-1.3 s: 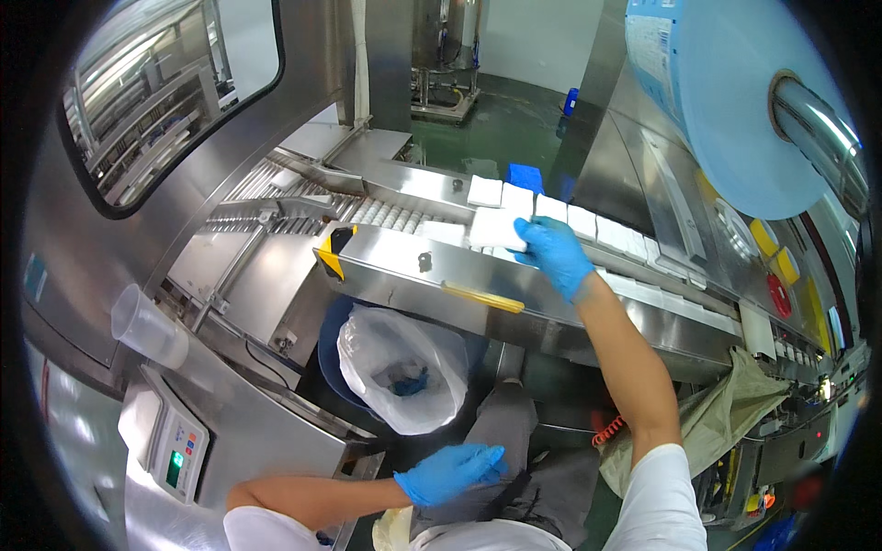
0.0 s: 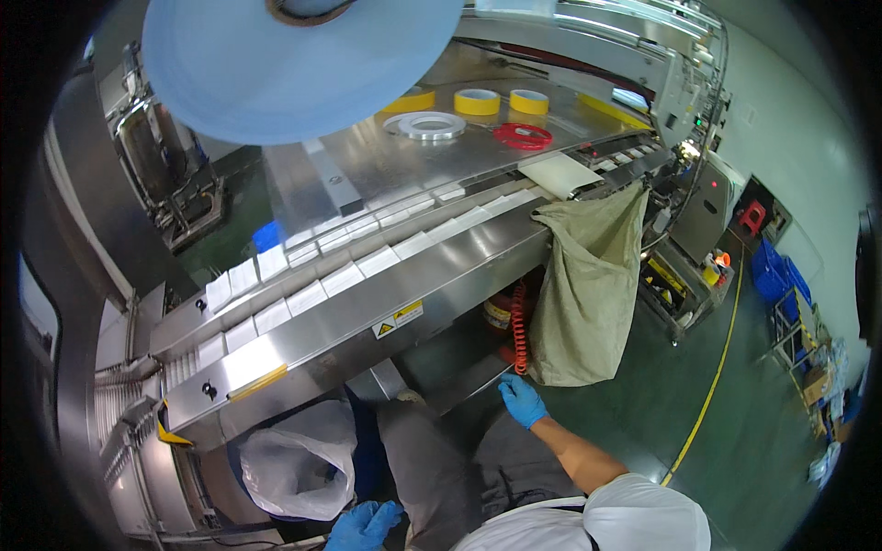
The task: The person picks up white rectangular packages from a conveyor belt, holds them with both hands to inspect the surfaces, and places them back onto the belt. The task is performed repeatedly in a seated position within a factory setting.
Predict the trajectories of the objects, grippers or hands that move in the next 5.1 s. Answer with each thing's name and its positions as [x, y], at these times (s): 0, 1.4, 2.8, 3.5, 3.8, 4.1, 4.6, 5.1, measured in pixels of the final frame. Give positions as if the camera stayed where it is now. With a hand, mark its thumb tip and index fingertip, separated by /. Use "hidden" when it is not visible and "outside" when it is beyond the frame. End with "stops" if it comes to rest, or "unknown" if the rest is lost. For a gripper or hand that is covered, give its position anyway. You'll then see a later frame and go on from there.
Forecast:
left hand: [390, 510]/[398, 517] outside/[406, 544] [425, 550]/[413, 538] outside/[415, 542] outside/[415, 541] outside/[417, 541] [428, 549]/[418, 537] outside/[420, 547]
right hand: [505, 387]/[506, 376] [489, 408]/[491, 407] [497, 409]/[499, 407] stops

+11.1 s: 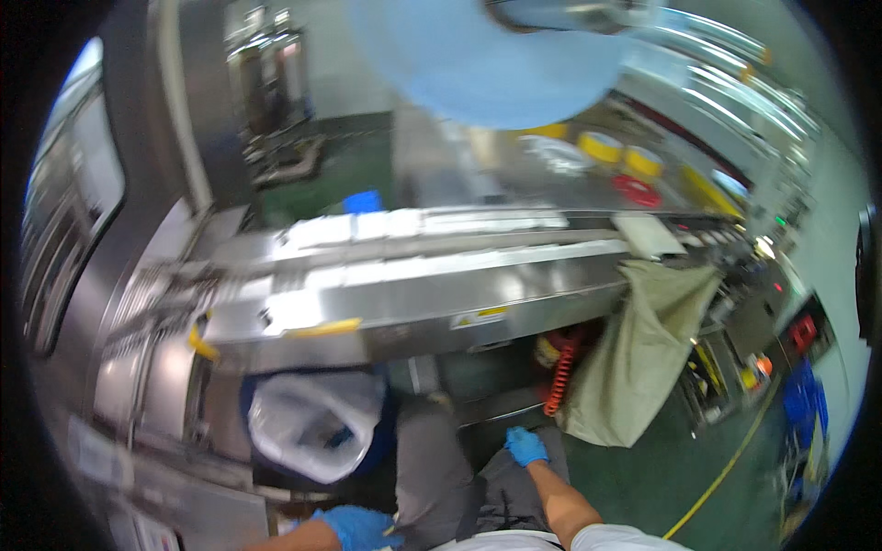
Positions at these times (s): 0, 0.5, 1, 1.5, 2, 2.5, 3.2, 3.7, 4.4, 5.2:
left hand: [403, 540]/[389, 530] [387, 550]/[380, 536] [385, 550]/[380, 537] outside/[379, 539] outside/[380, 542] outside/[378, 545] outside/[368, 550] outside/[359, 548] unknown
right hand: [509, 434]/[511, 437] [494, 430]/[495, 427] [493, 430]/[494, 427] [493, 431]/[493, 426] [493, 431]/[492, 425] [492, 432]/[492, 431] [487, 434]/[485, 429] [481, 435]/[481, 429] stops

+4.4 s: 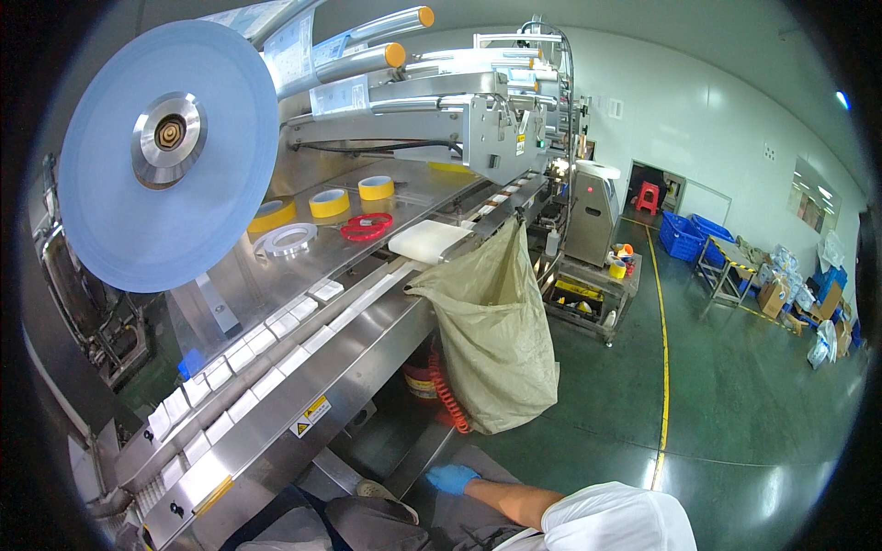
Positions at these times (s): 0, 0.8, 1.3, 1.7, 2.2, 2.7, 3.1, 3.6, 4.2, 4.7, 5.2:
white rectangular package: [158, 422] [158, 422] [158, 422] [158, 422] [158, 422] [158, 422] [158, 422] [153, 431] [174, 515] outside outside
right hand: [430, 479]/[431, 476] [429, 480]/[431, 477] [431, 480]/[429, 476] [431, 480]/[430, 476] [433, 480]/[437, 480] [417, 481]/[417, 484] [219, 480]/[192, 456] [181, 450]/[150, 407] [195, 497]/[190, 493] outside/[312, 547] outside/[324, 546]

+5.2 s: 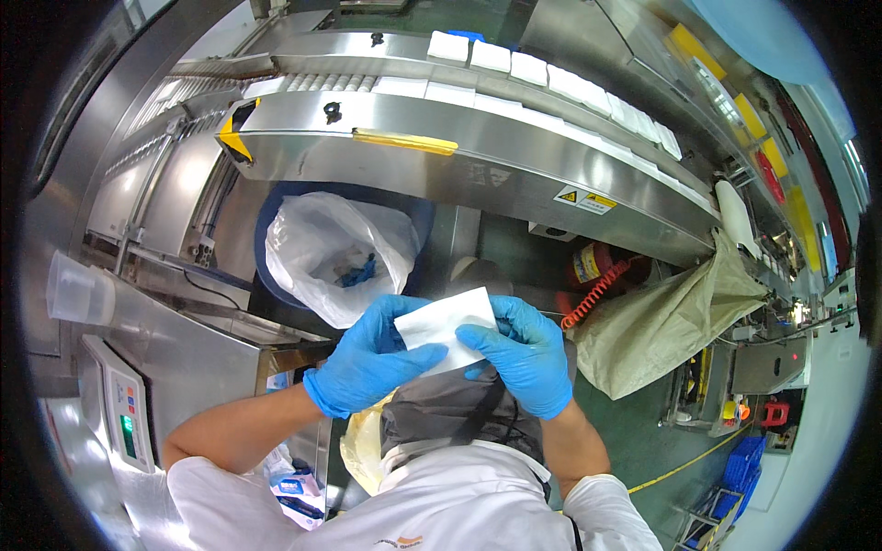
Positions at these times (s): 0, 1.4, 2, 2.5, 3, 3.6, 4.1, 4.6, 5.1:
white rectangular package: [446, 329] [457, 363] [431, 356] stops
left hand: [433, 345]/[426, 315] [430, 367]/[441, 329] [417, 353]/[416, 331] [405, 345]/[410, 338] [410, 348]/[415, 342] [422, 362]/[418, 343] [428, 361]/[422, 346] stops
right hand: [471, 330]/[468, 305] [478, 363]/[469, 348] [452, 363]/[443, 345] [449, 375]/[441, 361] [442, 372]/[431, 360] [445, 367]/[436, 352] [447, 371]/[440, 350] stops

